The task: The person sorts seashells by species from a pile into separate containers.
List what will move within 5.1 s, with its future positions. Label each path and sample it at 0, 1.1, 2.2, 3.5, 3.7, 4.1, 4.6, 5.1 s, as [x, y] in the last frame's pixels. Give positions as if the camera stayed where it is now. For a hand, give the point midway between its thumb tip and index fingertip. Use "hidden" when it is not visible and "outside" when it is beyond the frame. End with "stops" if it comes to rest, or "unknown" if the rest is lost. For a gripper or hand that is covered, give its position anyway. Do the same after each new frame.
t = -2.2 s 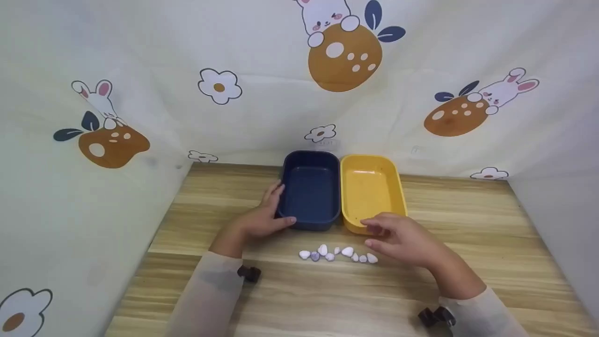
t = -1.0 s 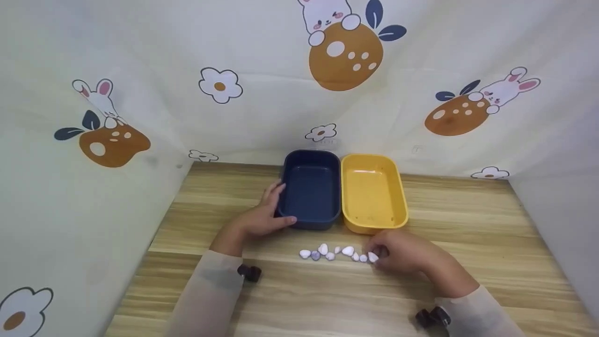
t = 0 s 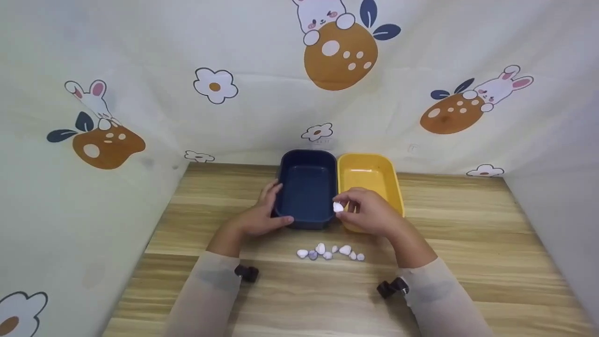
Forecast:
white teardrop seashell: [338, 207] [324, 209] stops
right hand: [332, 212] [314, 203] [342, 224] [353, 258] [354, 260] [357, 262] stops

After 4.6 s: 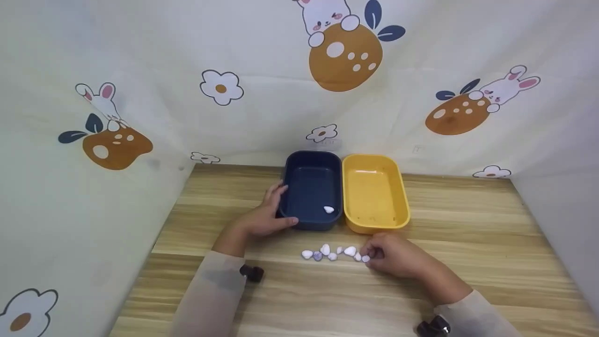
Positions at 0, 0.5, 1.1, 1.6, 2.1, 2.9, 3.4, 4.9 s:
small round pale seashell: [366, 258] [366, 259] [374, 238] [385, 204] [380, 194] [378, 197] [385, 217] [385, 217]
right hand: [363, 264] [363, 264] [371, 244] [380, 211] [376, 198] [374, 201] [374, 202] [360, 240]

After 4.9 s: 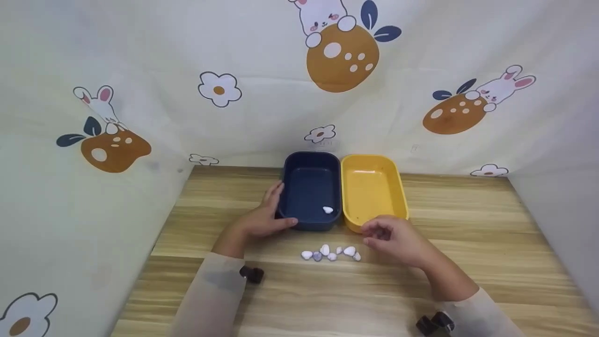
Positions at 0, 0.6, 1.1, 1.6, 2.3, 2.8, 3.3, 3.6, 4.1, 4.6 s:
small oval white seashell: [358, 256] [358, 256] [357, 256] [358, 258] [358, 259] [358, 259] [361, 249] [367, 233] [375, 206] [377, 197]
right hand: [359, 240] [350, 257] [352, 261] [354, 263] [355, 264] [354, 264] [357, 256] [363, 239] [370, 210] [373, 201]

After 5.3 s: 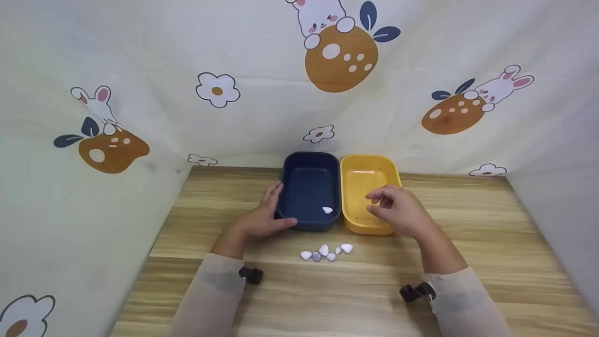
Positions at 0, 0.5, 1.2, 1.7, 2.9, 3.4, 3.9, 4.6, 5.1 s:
large white triangular seashell: [347, 248] [347, 248] [347, 248] [346, 247] [349, 257] [346, 243] [340, 213] [322, 199] [313, 214]
right hand: [364, 208] [352, 218] [339, 243] [342, 255] [343, 262] [342, 249] [334, 218] [316, 203] [319, 200]

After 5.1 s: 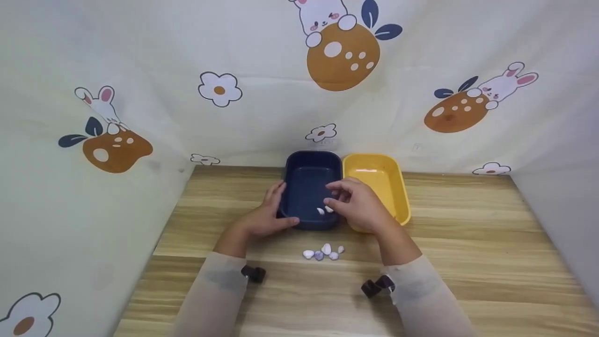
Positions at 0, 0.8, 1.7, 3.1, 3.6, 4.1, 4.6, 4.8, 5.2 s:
tiny cream seashell: [341, 249] [341, 249] [341, 249] [341, 251] [341, 252] [343, 237] [362, 217] [372, 208] [386, 201]
right hand: [321, 199] [322, 209] [337, 239] [337, 256] [338, 256] [339, 243] [357, 223] [367, 215] [381, 206]

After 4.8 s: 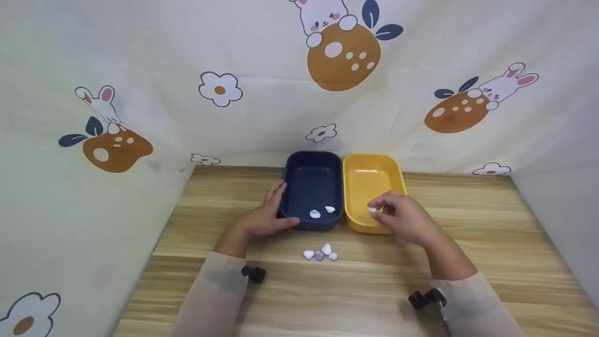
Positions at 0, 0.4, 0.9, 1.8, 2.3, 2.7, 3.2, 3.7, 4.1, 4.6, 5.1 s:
tiny cream seashell: [373, 209] [386, 201] [390, 199] hidden hidden [379, 218] stops
round lavender-white seashell: [333, 256] [333, 256] [333, 256] [333, 256] [333, 256] [333, 256] [332, 255] [333, 256] [333, 256] [333, 256] [339, 240]
right hand: [367, 215] [382, 206] [385, 204] [359, 220] [339, 237] [332, 249] [329, 259] [331, 262] [331, 261] [331, 260] [337, 245]

